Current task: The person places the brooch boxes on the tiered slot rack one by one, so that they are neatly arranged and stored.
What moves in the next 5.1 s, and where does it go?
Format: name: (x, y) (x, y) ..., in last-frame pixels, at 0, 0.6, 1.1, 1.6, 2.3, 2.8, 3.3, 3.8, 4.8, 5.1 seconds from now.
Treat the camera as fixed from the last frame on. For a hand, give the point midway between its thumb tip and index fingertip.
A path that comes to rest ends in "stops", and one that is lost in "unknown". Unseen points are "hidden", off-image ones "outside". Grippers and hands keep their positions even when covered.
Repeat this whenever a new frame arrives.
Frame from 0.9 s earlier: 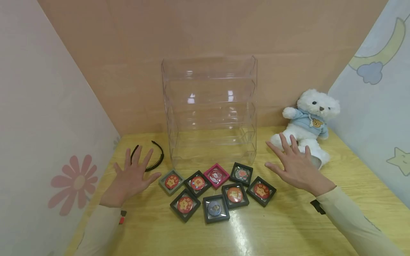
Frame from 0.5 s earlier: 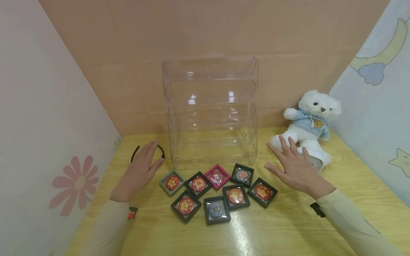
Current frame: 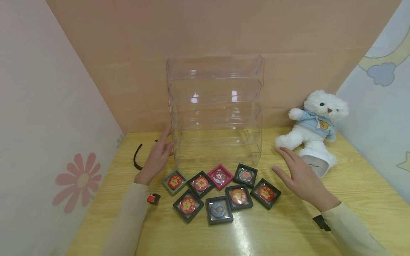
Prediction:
black box with red and gold brooch: (266, 193) (266, 193) (266, 193) (266, 193) (266, 193) (268, 193) (269, 193) (268, 194) (250, 182) (239, 172)
right hand: (278, 160) (290, 190) (297, 204) (287, 204) (278, 200) (279, 200) (281, 200) (283, 196) (265, 181) (254, 171)

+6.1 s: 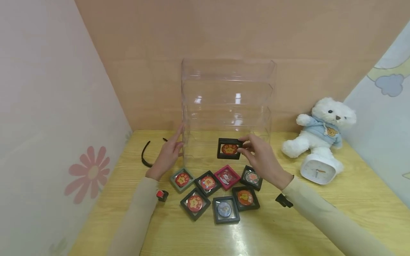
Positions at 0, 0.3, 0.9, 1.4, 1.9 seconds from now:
black box with red and gold brooch: (229, 149) (226, 143) (219, 130) (214, 124) (209, 116)
right hand: (243, 146) (239, 140) (230, 127) (225, 120) (220, 111)

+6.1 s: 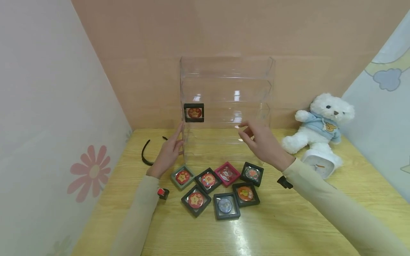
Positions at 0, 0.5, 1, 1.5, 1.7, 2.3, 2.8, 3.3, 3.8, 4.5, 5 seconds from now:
right hand: (242, 130) (253, 147) (261, 161) (267, 172) (270, 175) (271, 180) (268, 179) (264, 179) (263, 178) (268, 178) (270, 174)

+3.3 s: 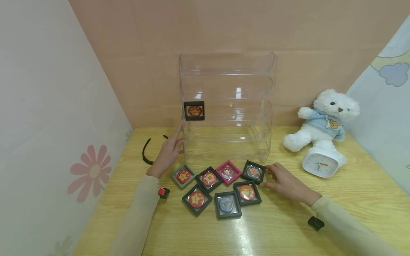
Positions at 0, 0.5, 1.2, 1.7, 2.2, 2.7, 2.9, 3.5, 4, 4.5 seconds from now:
black box with green and orange brooch: (254, 172) (254, 172) (258, 171) (258, 170) (259, 170) (259, 170) (259, 169) (257, 165) (253, 160) (251, 153)
right hand: (266, 178) (265, 177) (270, 177) (272, 173) (274, 170) (274, 170) (274, 169) (273, 164) (270, 159) (267, 151)

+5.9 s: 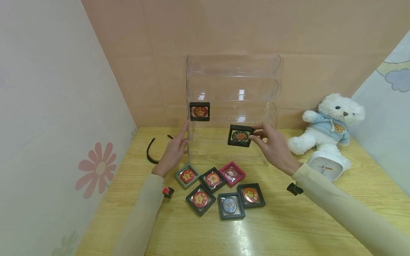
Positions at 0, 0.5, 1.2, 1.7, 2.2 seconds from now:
black box with green and orange brooch: (240, 136) (236, 131) (232, 122) (228, 117) (224, 112)
right hand: (255, 133) (251, 127) (245, 117) (242, 112) (236, 107)

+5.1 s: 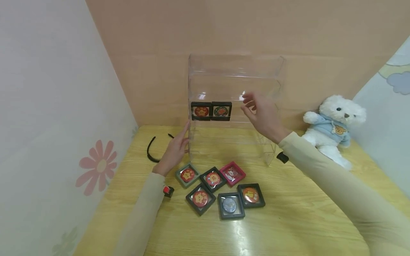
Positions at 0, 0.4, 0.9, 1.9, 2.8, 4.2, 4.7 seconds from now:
right hand: (246, 101) (252, 115) (255, 142) (263, 184) (266, 196) (265, 194) (266, 193)

